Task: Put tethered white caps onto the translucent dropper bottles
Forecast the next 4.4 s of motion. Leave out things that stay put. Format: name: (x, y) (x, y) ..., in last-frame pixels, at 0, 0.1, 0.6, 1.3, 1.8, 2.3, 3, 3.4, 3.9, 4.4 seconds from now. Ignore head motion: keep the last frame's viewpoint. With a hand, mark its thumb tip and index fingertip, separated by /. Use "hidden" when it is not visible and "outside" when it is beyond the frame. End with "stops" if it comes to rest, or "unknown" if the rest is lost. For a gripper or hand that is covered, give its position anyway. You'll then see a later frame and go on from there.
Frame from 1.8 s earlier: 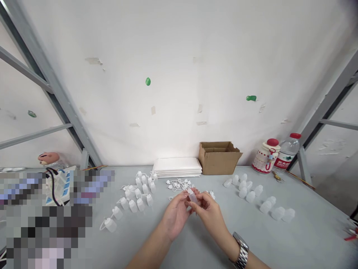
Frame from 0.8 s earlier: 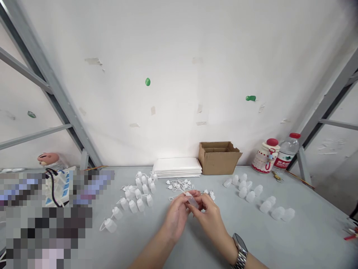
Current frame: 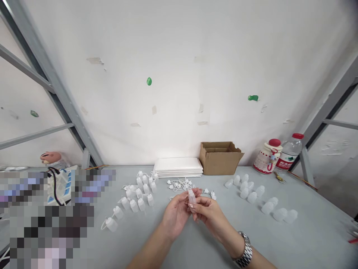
translucent dropper bottle: (192, 198) (193, 197) (207, 182) (201, 185) (197, 190) (203, 186) (193, 194) (192, 194) (193, 196) (195, 195)
white tethered cap: (190, 191) (191, 188) (206, 176) (200, 179) (195, 184) (201, 180) (188, 188) stops
left hand: (187, 195)/(197, 192) (186, 192)/(196, 188) (193, 197)/(195, 187) (196, 193)/(199, 195) (181, 182)/(182, 184) (197, 195)/(199, 194) (186, 182)/(190, 183) (188, 184)/(190, 185) (188, 183)/(191, 185) (192, 186)/(192, 183)
right hand: (191, 204)/(191, 207) (193, 202)/(192, 206) (206, 185)/(203, 185) (199, 189)/(198, 193) (194, 194)/(195, 194) (200, 188)/(200, 189) (196, 195)/(191, 200) (193, 197)/(191, 202) (198, 196)/(192, 202) (197, 193)/(195, 202)

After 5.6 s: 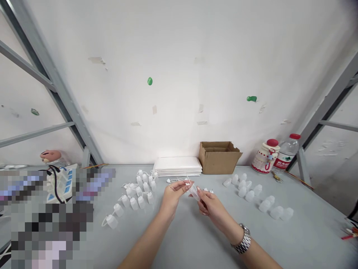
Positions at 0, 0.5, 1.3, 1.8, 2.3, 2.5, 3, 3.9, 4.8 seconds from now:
left hand: (190, 185)/(191, 182) (189, 184)/(191, 182) (189, 184)/(189, 181) (189, 184)/(189, 183) (190, 185)/(189, 184) (187, 181)/(187, 179) (189, 184)/(192, 185) (180, 177)/(180, 176) (180, 179)/(182, 178)
right hand: (197, 188)/(195, 200) (197, 196)/(195, 192) (197, 188)/(195, 201) (197, 189)/(195, 203) (195, 191)/(194, 201) (200, 186)/(196, 195) (196, 193)/(193, 202) (197, 189)/(192, 201) (196, 193)/(195, 204)

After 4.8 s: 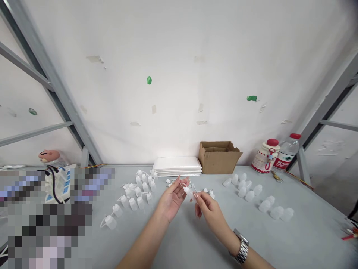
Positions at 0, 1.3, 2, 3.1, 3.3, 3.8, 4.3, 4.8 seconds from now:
translucent dropper bottle: (190, 194) (189, 194) (189, 194) (193, 190) (196, 189) (194, 204) (199, 201) (200, 201)
white tethered cap: (186, 190) (186, 189) (186, 190) (189, 185) (191, 185) (187, 199) (194, 195) (194, 196)
left hand: (179, 179)/(182, 178) (180, 180)/(183, 178) (182, 181)/(185, 181) (180, 178)/(180, 175) (178, 175)/(180, 174) (182, 178)/(193, 187) (184, 188)/(186, 185) (186, 193)/(188, 190)
right hand: (195, 194)/(195, 205) (194, 195)/(193, 205) (193, 196)/(193, 208) (199, 194)/(196, 198) (203, 194)/(198, 197) (199, 204)/(193, 210) (205, 203)/(198, 208) (204, 202)/(198, 200)

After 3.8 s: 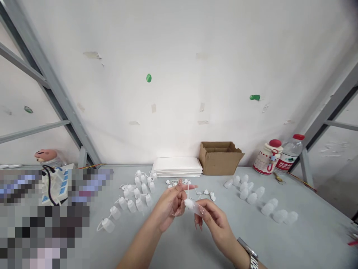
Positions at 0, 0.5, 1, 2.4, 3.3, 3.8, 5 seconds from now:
translucent dropper bottle: (195, 208) (200, 204) (201, 204) (201, 202) (200, 201) (196, 200) (193, 200)
white tethered cap: (188, 203) (195, 198) (194, 199) (192, 196) stops
left hand: (183, 180)/(194, 190) (185, 191)/(187, 188) (186, 196)/(189, 193) (182, 186)/(189, 185) (183, 185)/(192, 186) (183, 185)/(191, 184) (184, 185)/(194, 188)
right hand: (200, 208)/(194, 214) (207, 206)/(199, 211) (206, 206)/(199, 203) (204, 209)/(198, 202) (203, 207)/(197, 202) (201, 205)/(196, 204) (199, 205)/(195, 206)

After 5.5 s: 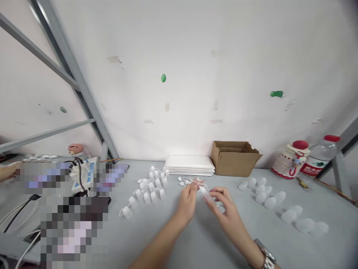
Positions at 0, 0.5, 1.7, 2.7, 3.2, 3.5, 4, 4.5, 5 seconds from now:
translucent dropper bottle: (205, 194) (187, 170) (167, 178) stops
white tethered cap: (201, 190) (185, 167) (167, 174) stops
translucent dropper bottle: (319, 229) (319, 229) (319, 229) (319, 229) (311, 225) (337, 228) hidden hidden hidden
translucent dropper bottle: (305, 225) (305, 225) (305, 225) (305, 225) (305, 225) (305, 225) (311, 217) (235, 179) (227, 180)
left hand: (196, 181)/(205, 185) (212, 209)/(210, 191) (215, 212)/(212, 191) (195, 193)/(197, 187) (194, 191)/(195, 185) (195, 192)/(196, 186) (195, 192)/(196, 186) (198, 199)/(201, 193) (192, 189)/(193, 184)
right hand: (204, 202)/(202, 199) (183, 171)/(186, 174) (170, 182)/(171, 180) (314, 229)/(316, 223) (292, 221)/(300, 223) (314, 222)/(318, 226) (309, 209)/(314, 222) (233, 179)/(232, 177) (224, 181)/(226, 177)

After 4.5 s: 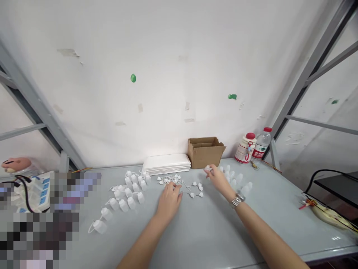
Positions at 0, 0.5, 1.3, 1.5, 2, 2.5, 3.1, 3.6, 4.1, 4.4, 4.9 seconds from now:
translucent dropper bottle: hidden hidden (191, 185) (188, 186) (182, 190) stops
white tethered cap: hidden hidden hidden hidden (165, 187) (165, 184) (171, 186) (176, 184) stops
left hand: (179, 193)/(181, 187) (172, 185)/(174, 180) (166, 194)/(162, 188) (165, 192)/(165, 187) (165, 188)/(168, 189) (167, 185)/(166, 183) (172, 183)/(170, 183) (173, 182)/(176, 180) (175, 184)/(178, 179) (174, 185)/(178, 181) (175, 187)/(180, 181)
right hand: (207, 169)/(207, 168) (201, 173)/(202, 169) (187, 189)/(183, 182) (185, 187)/(180, 182) (181, 188)/(177, 193) (178, 193)/(175, 190) (179, 193)/(177, 190) (180, 191)/(178, 189) (178, 193)/(178, 190) stops

